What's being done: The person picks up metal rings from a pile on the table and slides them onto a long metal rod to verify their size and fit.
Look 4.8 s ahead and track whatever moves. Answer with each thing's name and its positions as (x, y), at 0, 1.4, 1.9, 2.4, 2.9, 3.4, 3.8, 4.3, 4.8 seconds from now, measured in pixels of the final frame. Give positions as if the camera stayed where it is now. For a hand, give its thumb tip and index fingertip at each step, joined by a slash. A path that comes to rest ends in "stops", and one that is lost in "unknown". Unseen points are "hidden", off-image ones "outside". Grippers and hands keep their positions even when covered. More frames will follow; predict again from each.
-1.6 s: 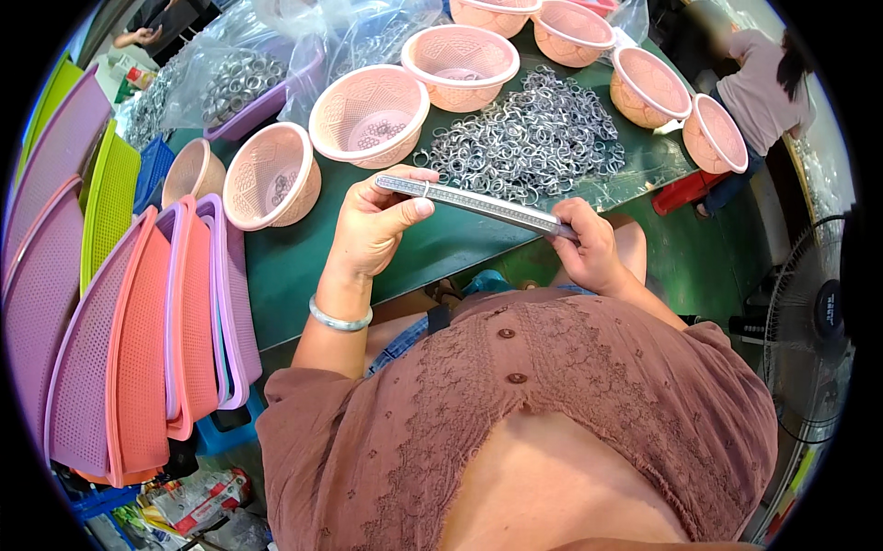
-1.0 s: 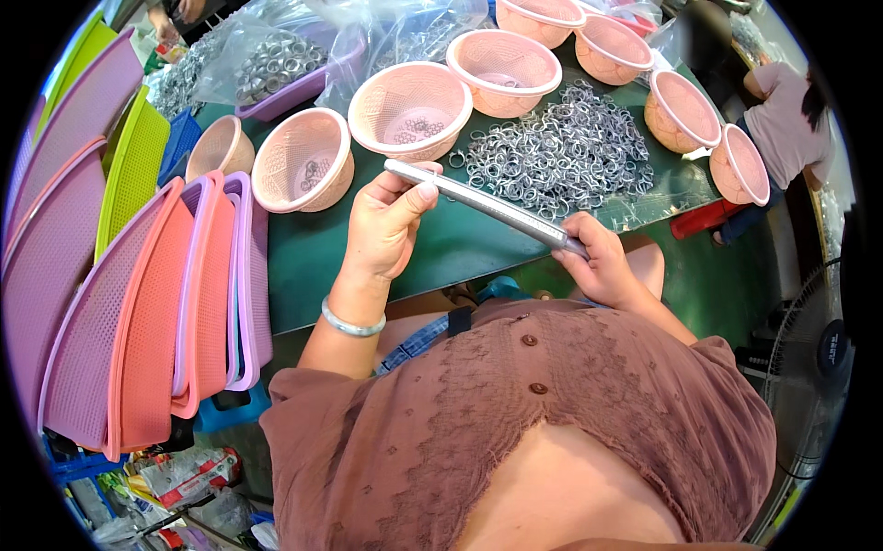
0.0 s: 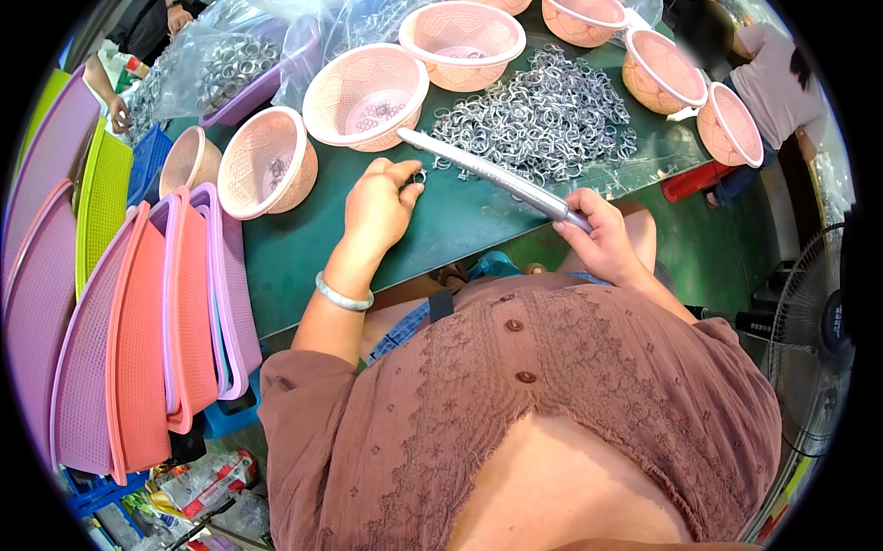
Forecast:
long metal ring sizing rod: (497, 175) (477, 198) (481, 199) (473, 197) (474, 199) (504, 179) (497, 184) (473, 208) (463, 205)
small silver ring: (419, 175) (406, 179) (412, 181) (395, 172) (393, 178) (331, 181) (334, 187) (362, 190) (383, 193)
left hand: (414, 187)/(409, 170) (402, 190)/(406, 164) (412, 197)/(413, 168) (393, 182)/(399, 162) (391, 186)/(397, 168) (314, 188)/(340, 171) (316, 196)/(348, 176) (353, 197)/(370, 181) (388, 206)/(392, 184)
right hand: (560, 224)/(568, 214) (555, 234)/(561, 218) (558, 232)/(562, 218) (548, 242)/(555, 227) (550, 237)/(557, 222) (570, 240)/(577, 229) (568, 240)/(571, 229) (559, 243)/(564, 227) (547, 230)/(554, 215)

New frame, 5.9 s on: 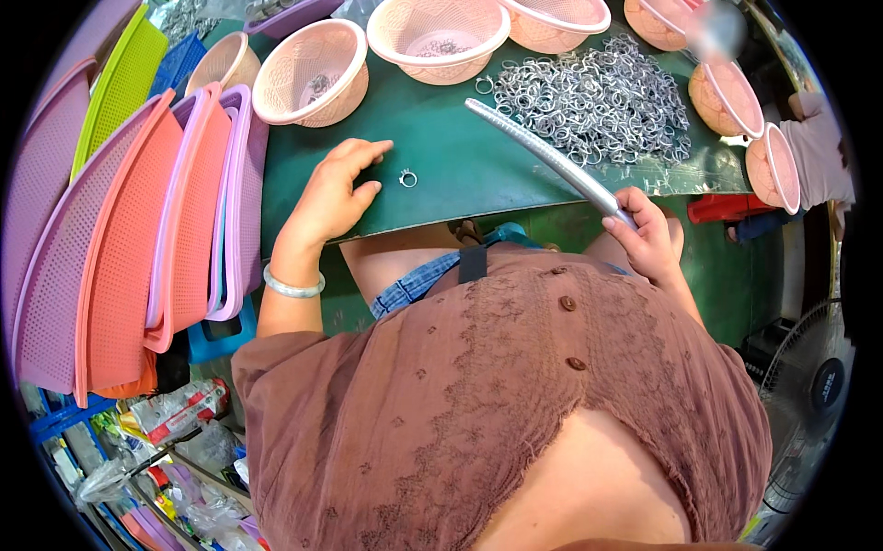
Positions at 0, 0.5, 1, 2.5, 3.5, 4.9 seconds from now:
long metal ring sizing rod: (552, 156) (553, 159) (548, 170) (672, 128) (722, 119) (626, 146)
clear plastic bag with white label: hidden hidden (742, 32) (700, 31) hidden hidden
left hand: (374, 185)/(391, 150) (390, 192)/(390, 166) (407, 179)/(402, 173) outside (677, 1)/outside (564, 54)/(572, 56)
right hand: (605, 221)/(612, 212) (607, 222)/(613, 212) (599, 227)/(607, 213) (692, 185)/(703, 187) (706, 169)/(708, 179) (665, 215)/(680, 216)

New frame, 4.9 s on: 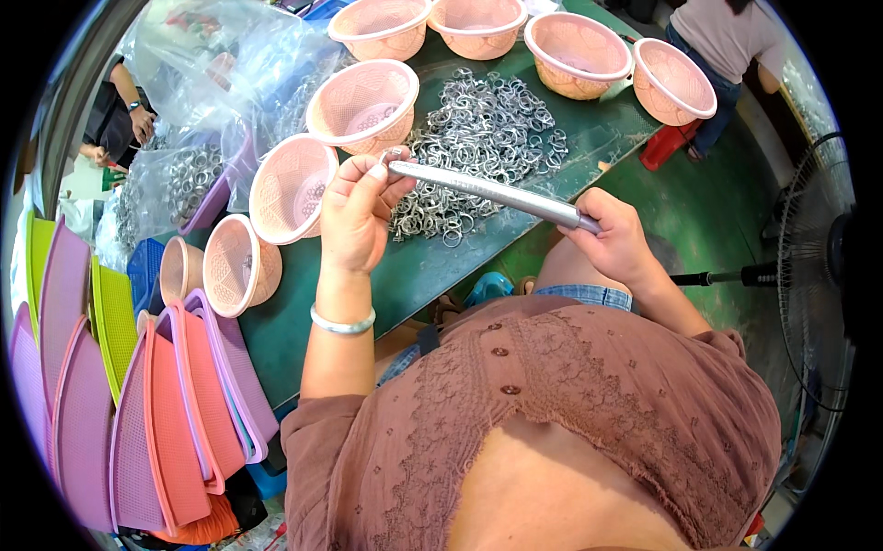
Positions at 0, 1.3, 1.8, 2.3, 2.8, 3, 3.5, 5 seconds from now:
long metal ring sizing rod: (494, 191) (433, 212) (456, 196) (614, 180) (626, 173) (612, 165) (593, 158) (577, 146)
silver ring: (390, 161) (460, 215) (484, 202) hidden hidden hidden hidden hidden
silver ring: hidden hidden hidden hidden hidden hidden (508, 130) (570, 134)
left hand: (378, 166)/(385, 163) (467, 234)/(459, 195) (486, 218)/(479, 182) (595, 23)/(584, 16) (567, 120)/(561, 114) (540, 134)/(541, 124) (499, 142)/(509, 126) (565, 135)/(571, 122)
right hand: (566, 228)/(580, 220) (529, 234)/(538, 225) (547, 232)/(559, 223) (630, 250)/(637, 254) (636, 242)/(646, 249) (628, 235)/(632, 234) (614, 227)/(620, 229) (614, 210)/(626, 208)

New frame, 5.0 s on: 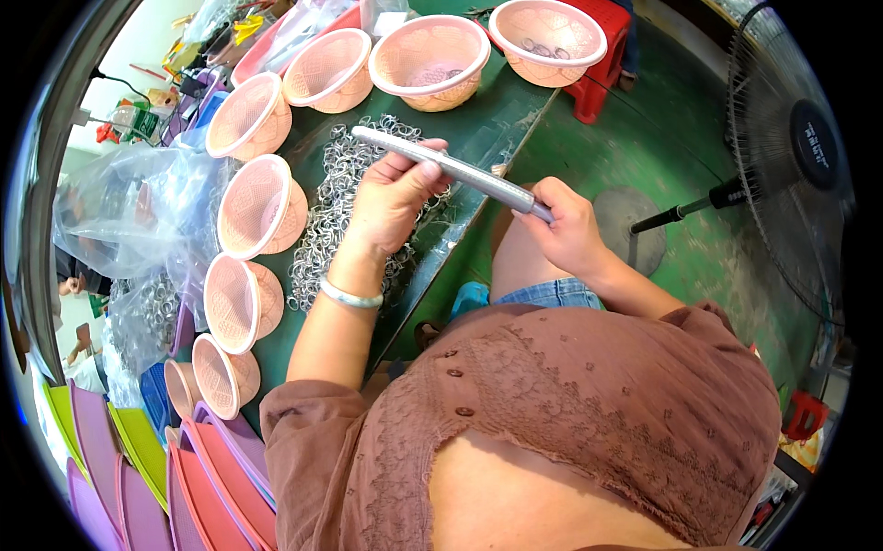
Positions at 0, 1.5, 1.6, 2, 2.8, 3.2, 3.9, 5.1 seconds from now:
long metal ring sizing rod: (454, 167) (425, 194) (425, 195) (423, 199) (446, 196) (464, 182) (520, 186) (515, 179)
silver ring: (440, 160) (420, 192) (419, 192) (414, 195) (297, 198) (306, 143) hidden hidden
left hand: (432, 165)/(439, 145) (420, 207)/(419, 175) (419, 206)/(417, 175) (410, 200)/(413, 176) (271, 210)/(306, 185) (288, 146)/(311, 130) outside outside
right hand: (522, 211)/(534, 204) (500, 233)/(515, 222) (499, 237)/(514, 225) (493, 250)/(513, 246) (519, 252)/(529, 246) (524, 238)/(534, 233) (567, 235)/(574, 233) (564, 230)/(573, 229)

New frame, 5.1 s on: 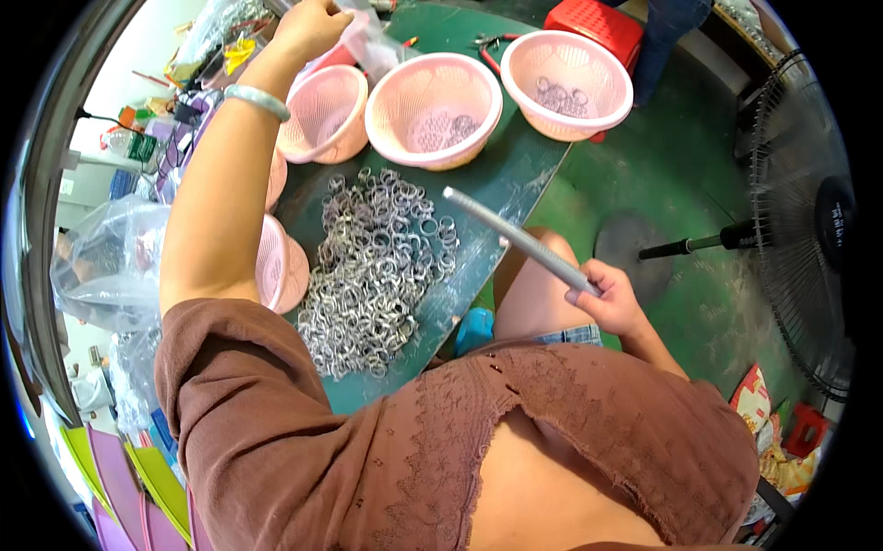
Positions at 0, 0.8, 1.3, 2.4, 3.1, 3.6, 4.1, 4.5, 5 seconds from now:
long metal ring sizing rod: (521, 240) (515, 240) (513, 240) (449, 258) (435, 272) (439, 273) (513, 226) (526, 218) (596, 195)
silver ring: hidden hidden (383, 178) (457, 263) (464, 283) (472, 285) (545, 248) (517, 204) hidden
left hand: (357, 17)/(343, 22) (402, 204)/(400, 189) (386, 192)/(382, 174) (453, 279)/(436, 212) (465, 303)/(462, 254) (471, 305)/(473, 269) (545, 257)/(544, 234) (523, 203)/(527, 205) (507, 65)/(503, 76)
right hand: (569, 296)/(578, 293) (562, 303)/(568, 298) (557, 302)/(565, 299) (522, 302)/(537, 294) (529, 296)/(544, 292) (528, 297)/(545, 295) (565, 302)/(573, 295) (581, 305)/(583, 300) (611, 293)/(613, 291)

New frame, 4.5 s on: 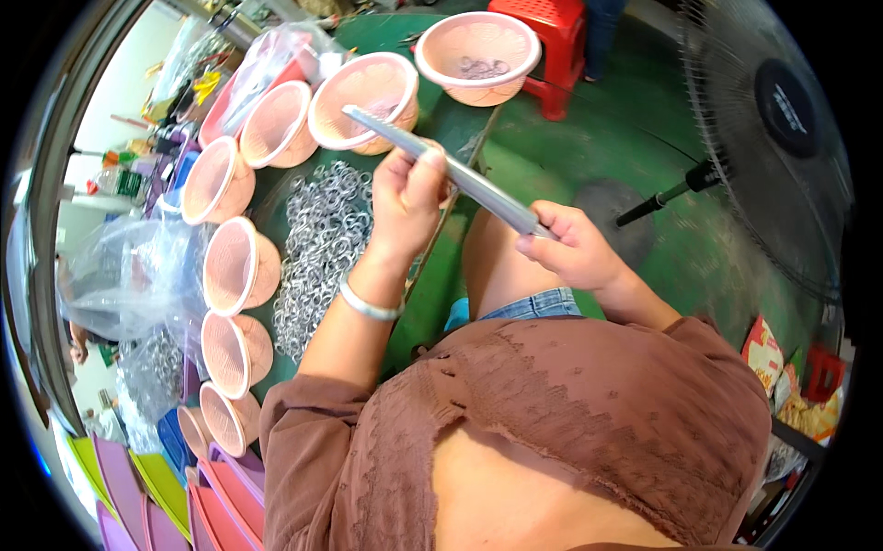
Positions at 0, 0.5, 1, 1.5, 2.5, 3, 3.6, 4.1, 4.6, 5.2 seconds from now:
long metal ring sizing rod: (450, 168) (525, 143) (502, 155) (450, 194) (405, 226) (404, 234) (402, 234) (399, 237) (395, 238) (433, 222)
silver ring: hidden hidden hidden (338, 195) (408, 228) (414, 237) (411, 237) (411, 240) (407, 239) (235, 143)
left hand: (441, 153)/(451, 158) (422, 47)/(425, 58) (349, 155)/(352, 151) (334, 198)/(337, 195) (404, 245)/(408, 213) (414, 256)/(412, 226) (413, 256)/(412, 222) (413, 256)/(408, 224) (407, 252)/(403, 223) (245, 143)/(242, 136)
right hand: (522, 243)/(524, 239) (560, 235)/(563, 234) (544, 240)/(549, 238) (512, 258)/(514, 254) (493, 253)/(501, 243) (501, 249)/(504, 241) (498, 244)/(500, 237) (496, 245)/(497, 238) (492, 245)/(494, 238) (499, 262)/(508, 256)

